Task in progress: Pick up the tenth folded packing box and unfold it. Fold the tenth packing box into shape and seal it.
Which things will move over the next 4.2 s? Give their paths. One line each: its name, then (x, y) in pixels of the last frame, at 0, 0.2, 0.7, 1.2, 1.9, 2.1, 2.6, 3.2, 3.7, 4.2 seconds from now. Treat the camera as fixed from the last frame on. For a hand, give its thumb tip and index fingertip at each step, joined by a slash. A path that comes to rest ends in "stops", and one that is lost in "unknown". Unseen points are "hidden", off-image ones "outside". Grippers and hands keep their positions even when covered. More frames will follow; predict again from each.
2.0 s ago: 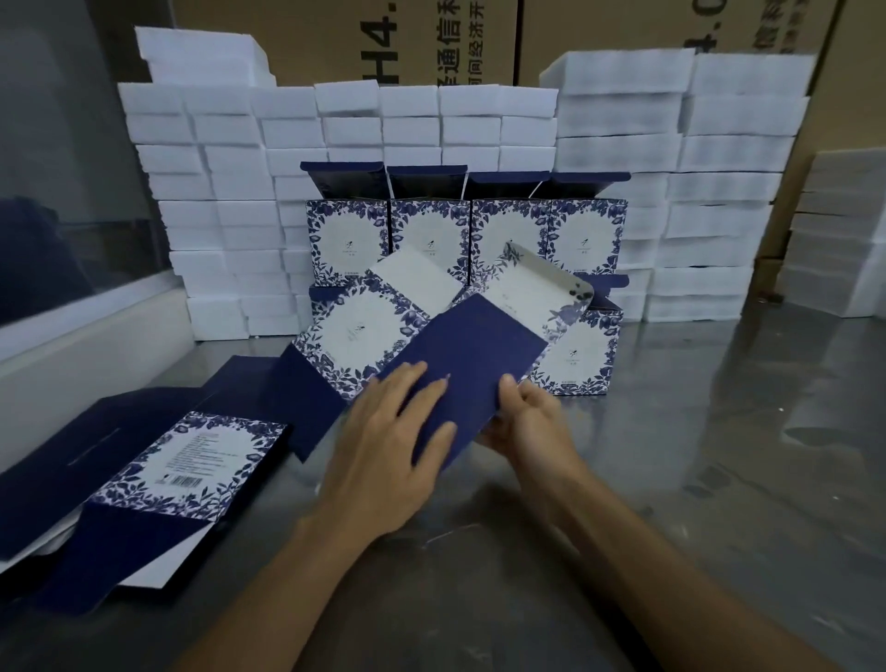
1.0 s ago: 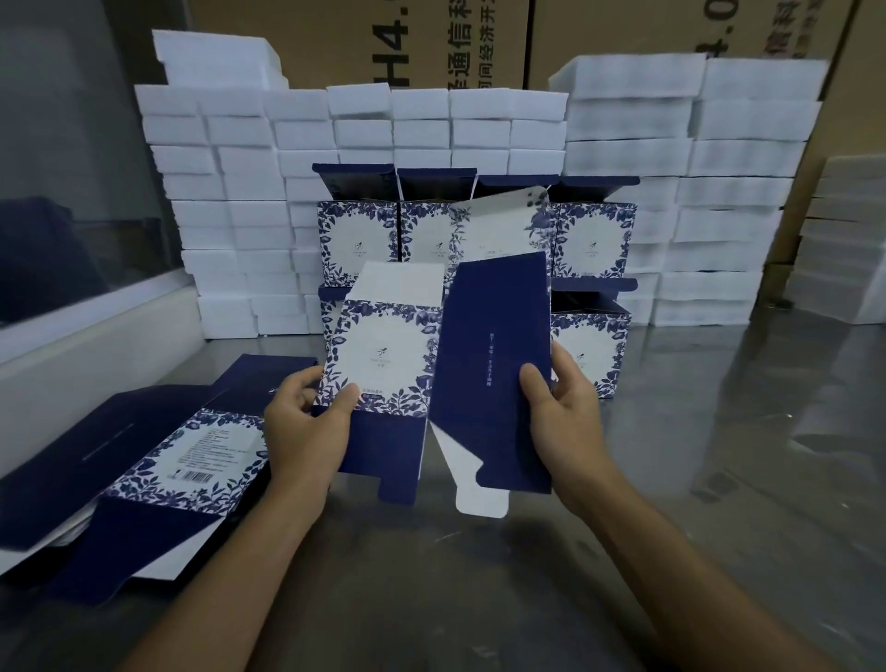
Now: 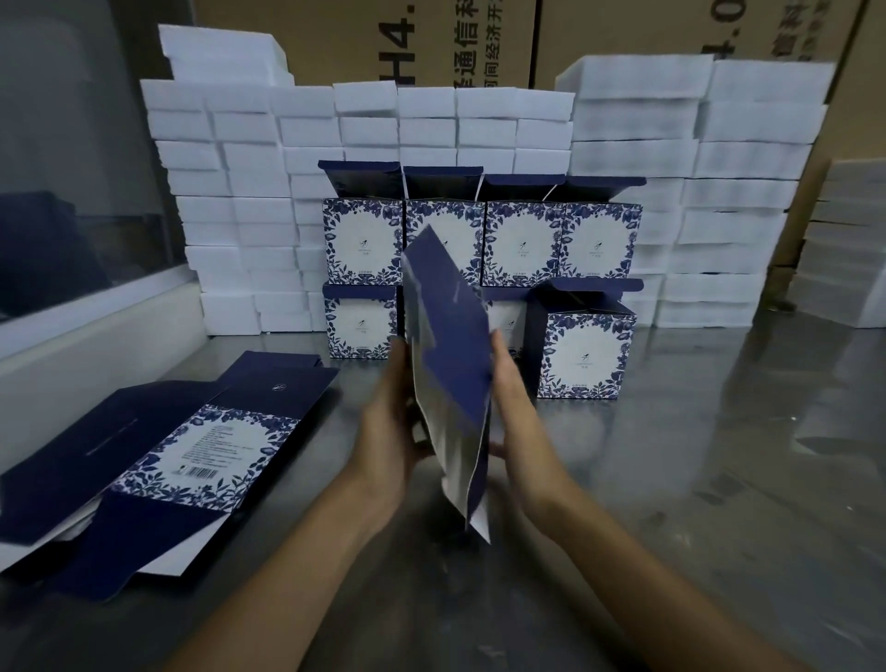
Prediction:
navy and white floral packing box: (448, 374) (456, 360) (454, 376) (439, 385) (435, 365) (434, 365) (441, 371) (457, 369) (449, 356) (447, 356)
left hand: (407, 342)/(450, 352) (378, 327)/(419, 317) (383, 337)/(397, 331) (430, 383)/(406, 360) (359, 350)/(366, 362) (362, 348)/(369, 360) (365, 354)/(371, 361) (407, 390)/(390, 441) (423, 402)/(440, 402) (422, 408)/(434, 409)
right hand: (475, 347)/(461, 322) (556, 336)/(506, 324) (568, 337)/(531, 332) (466, 400)/(498, 330) (547, 379)/(525, 364) (520, 410)/(489, 368) (495, 394)/(501, 419) (517, 387)/(522, 385) (464, 399)/(476, 449) (466, 405)/(468, 458)

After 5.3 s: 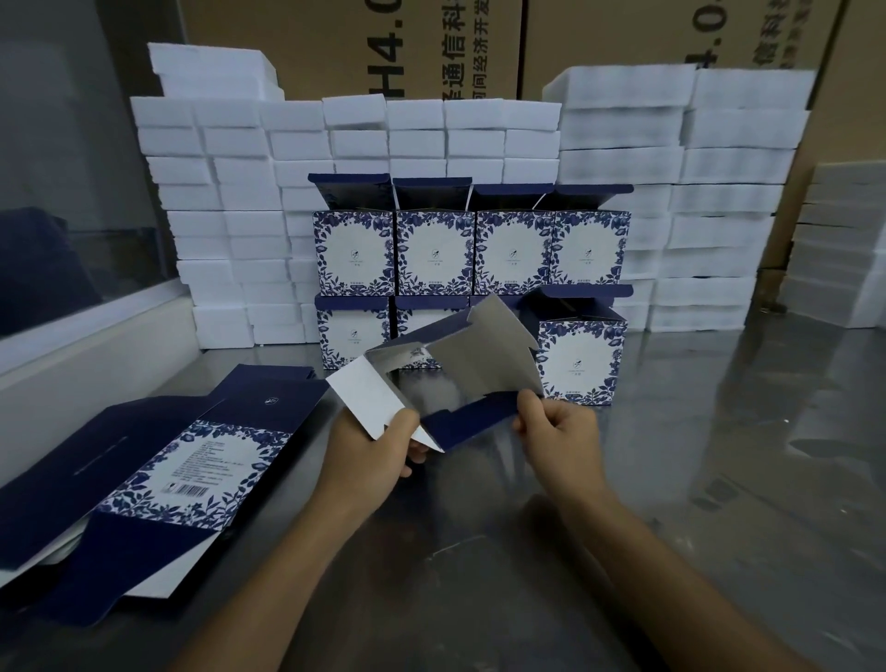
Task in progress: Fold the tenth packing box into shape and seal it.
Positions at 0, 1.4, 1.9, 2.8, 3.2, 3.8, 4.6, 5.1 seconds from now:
navy and white floral packing box: (443, 377) (424, 410) (436, 411) (435, 409) (433, 405) (459, 413) (460, 413) (453, 408)
left hand: (411, 417)/(433, 418) (402, 379)/(401, 381) (418, 383)/(411, 390) (417, 383)/(410, 389) (410, 382)/(404, 384) (390, 370)/(422, 342) (410, 393)/(392, 431) (421, 446)/(399, 472)
right hand: (521, 393)/(516, 441) (482, 394)/(476, 389) (489, 397)/(500, 406) (479, 418)/(498, 441) (475, 451)/(495, 470) (496, 367)/(503, 400) (498, 372)/(497, 397) (496, 376)/(487, 387)

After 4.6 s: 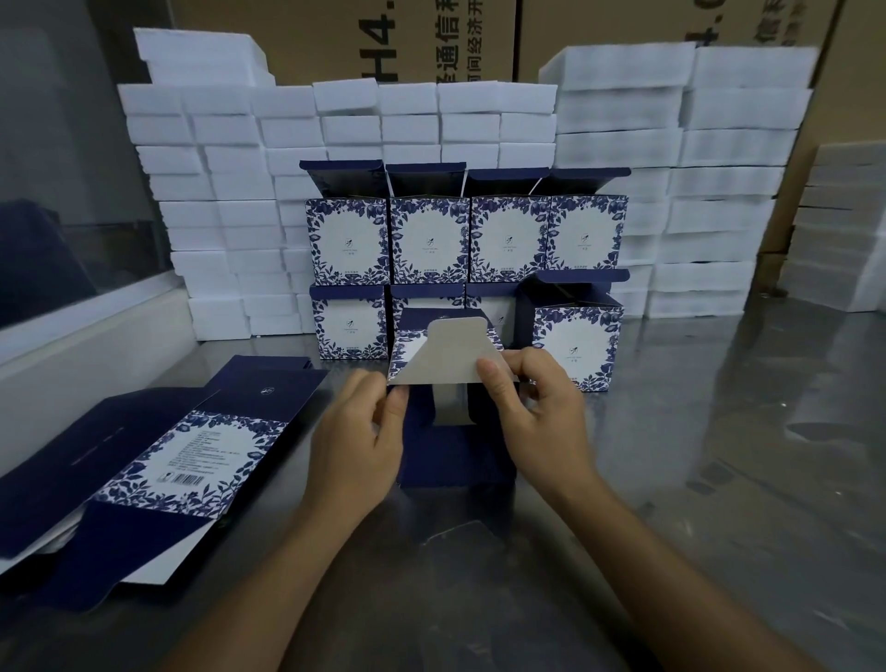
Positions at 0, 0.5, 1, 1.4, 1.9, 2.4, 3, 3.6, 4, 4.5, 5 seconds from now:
navy and white floral packing box: (453, 399) (447, 395) (445, 395) (449, 393) (447, 392) (452, 393) (450, 391) (430, 400) (432, 398) (431, 358) (447, 381)
left hand: (403, 381)/(385, 418) (415, 433)/(395, 460) (426, 413)/(397, 368) (403, 383)/(418, 354) (415, 383)/(417, 370) (404, 378)/(410, 376) (409, 384)/(405, 366) (424, 417)/(359, 347) (419, 416)/(371, 355) (430, 403)/(381, 379) (386, 394)/(394, 407)
right hand: (490, 357)/(490, 383) (489, 362)/(480, 373) (480, 384)/(476, 371) (507, 373)/(487, 383) (456, 383)/(449, 369) (463, 380)/(456, 373) (497, 374)/(489, 367) (453, 408)/(486, 359) (457, 408)/(473, 360) (466, 394)/(476, 393) (469, 405)/(497, 371)

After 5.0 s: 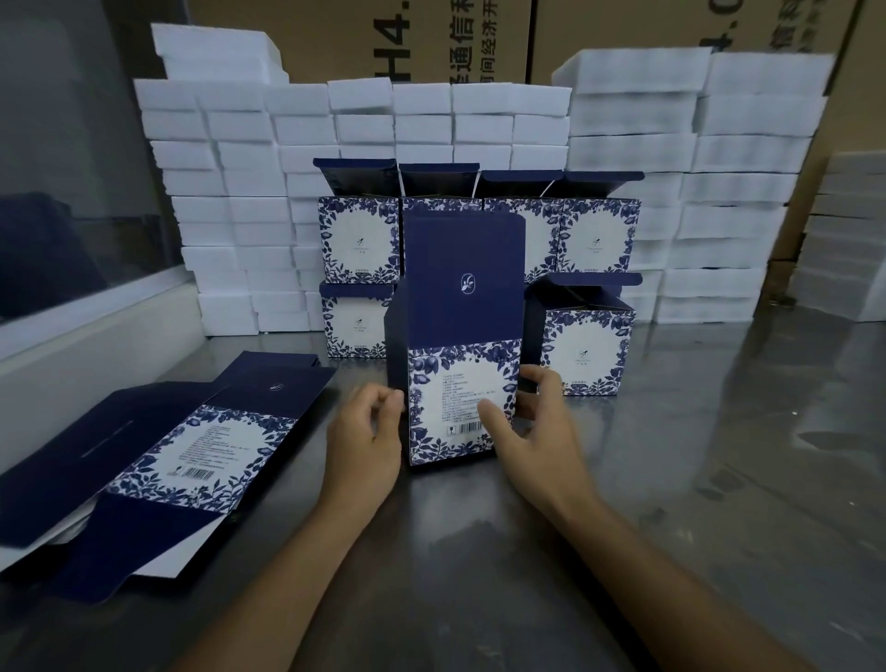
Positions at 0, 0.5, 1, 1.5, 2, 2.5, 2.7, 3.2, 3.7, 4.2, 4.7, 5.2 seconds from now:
navy and white floral packing box: (458, 381) (435, 389) (451, 389) (448, 373) (447, 375) (454, 378) (462, 382) (472, 387) (462, 387) (452, 392) (451, 385) (444, 382)
left hand: (397, 393)/(405, 406) (454, 429)/(394, 367) (447, 435)/(399, 412) (464, 446)/(369, 340) (453, 446)/(376, 335) (449, 455)/(389, 333) (457, 462)/(398, 335) (463, 469)/(413, 335) (480, 451)/(398, 338) (377, 357)/(398, 360) (400, 374)/(390, 409) (380, 361)/(370, 408)
right hand: (480, 406)/(509, 372) (462, 403)/(503, 350) (509, 378)/(495, 411) (503, 367)/(488, 417) (477, 380)/(485, 446) (494, 380)/(508, 436) (506, 391)/(520, 431) (541, 380)/(548, 418) (521, 361)/(514, 393) (502, 352)/(496, 361) (509, 362)/(501, 348) (515, 373)/(497, 350)

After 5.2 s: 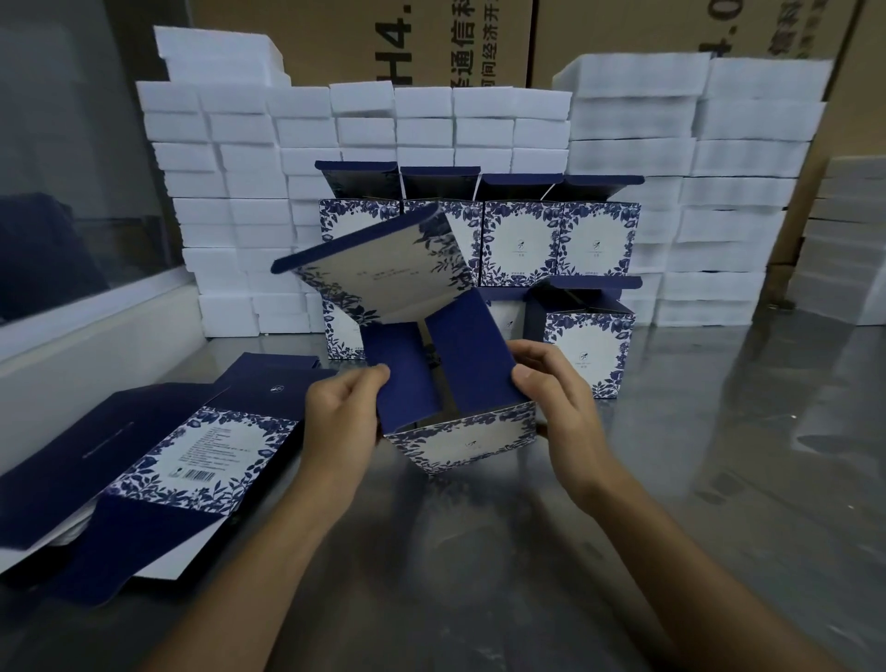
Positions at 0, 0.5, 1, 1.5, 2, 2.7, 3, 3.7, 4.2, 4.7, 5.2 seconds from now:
navy and white floral packing box: (446, 385) (437, 386) (434, 398) (434, 409) (440, 419) (443, 411) (444, 413) (459, 416) stops
left hand: (381, 364)/(371, 411) (348, 345)/(347, 388) (340, 362)/(333, 393) (350, 351)/(378, 367) (366, 359)/(375, 350) (379, 358)/(390, 373) (377, 370)/(394, 352) (431, 381)/(439, 357) (433, 380)/(440, 367) (417, 375)/(424, 359) (394, 373)/(407, 364)
right hand: (517, 376)/(498, 353) (513, 380)/(489, 356) (518, 357)/(475, 361) (499, 378)/(499, 373) (516, 357)/(465, 377) (519, 353)/(486, 375) (507, 364)/(498, 357) (452, 390)/(440, 372) (472, 383)/(474, 375) (496, 377)/(503, 368) (525, 363)/(533, 330)

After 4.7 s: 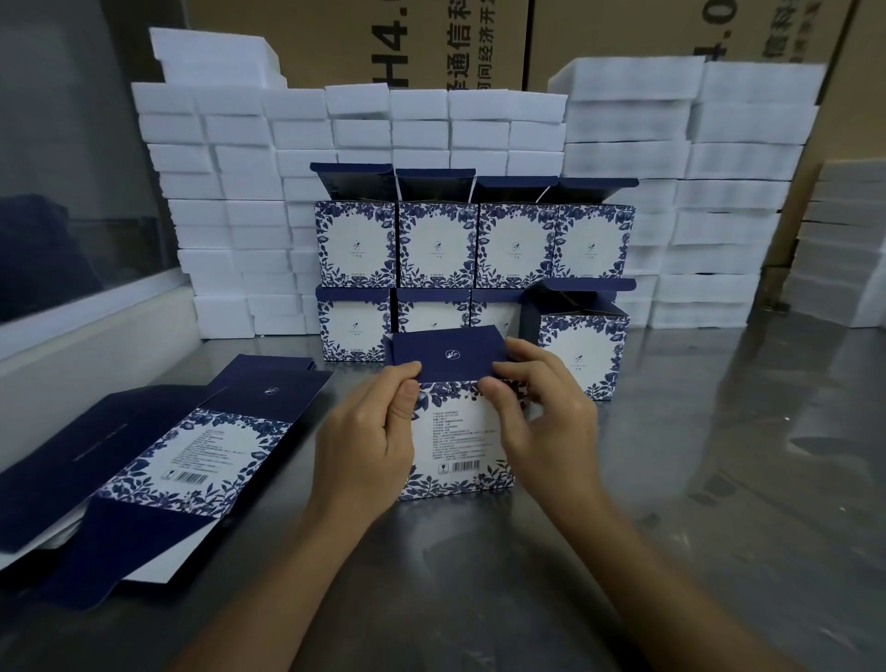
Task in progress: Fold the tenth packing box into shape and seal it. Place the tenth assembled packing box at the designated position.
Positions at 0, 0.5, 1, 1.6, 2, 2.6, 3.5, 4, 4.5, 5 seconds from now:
navy and white floral packing box: (451, 413) (447, 415) (449, 418) (462, 418) (463, 416) (455, 410) (475, 378) (575, 195) (599, 221) (595, 260)
left hand: (409, 377)/(417, 361) (387, 375)/(400, 366) (435, 393)/(394, 332) (420, 394)/(402, 337) (442, 395)/(447, 367) (417, 382)/(423, 364) (440, 407)/(432, 354) (406, 425)/(403, 434) stops
right hand: (490, 379)/(496, 370) (519, 365)/(526, 332) (452, 404)/(488, 351) (426, 410)/(452, 365) (460, 386)/(460, 367) (511, 382)/(504, 362) (442, 434)/(538, 325) (535, 219)/(653, 131) (553, 235)/(657, 157) (547, 278)/(635, 223)

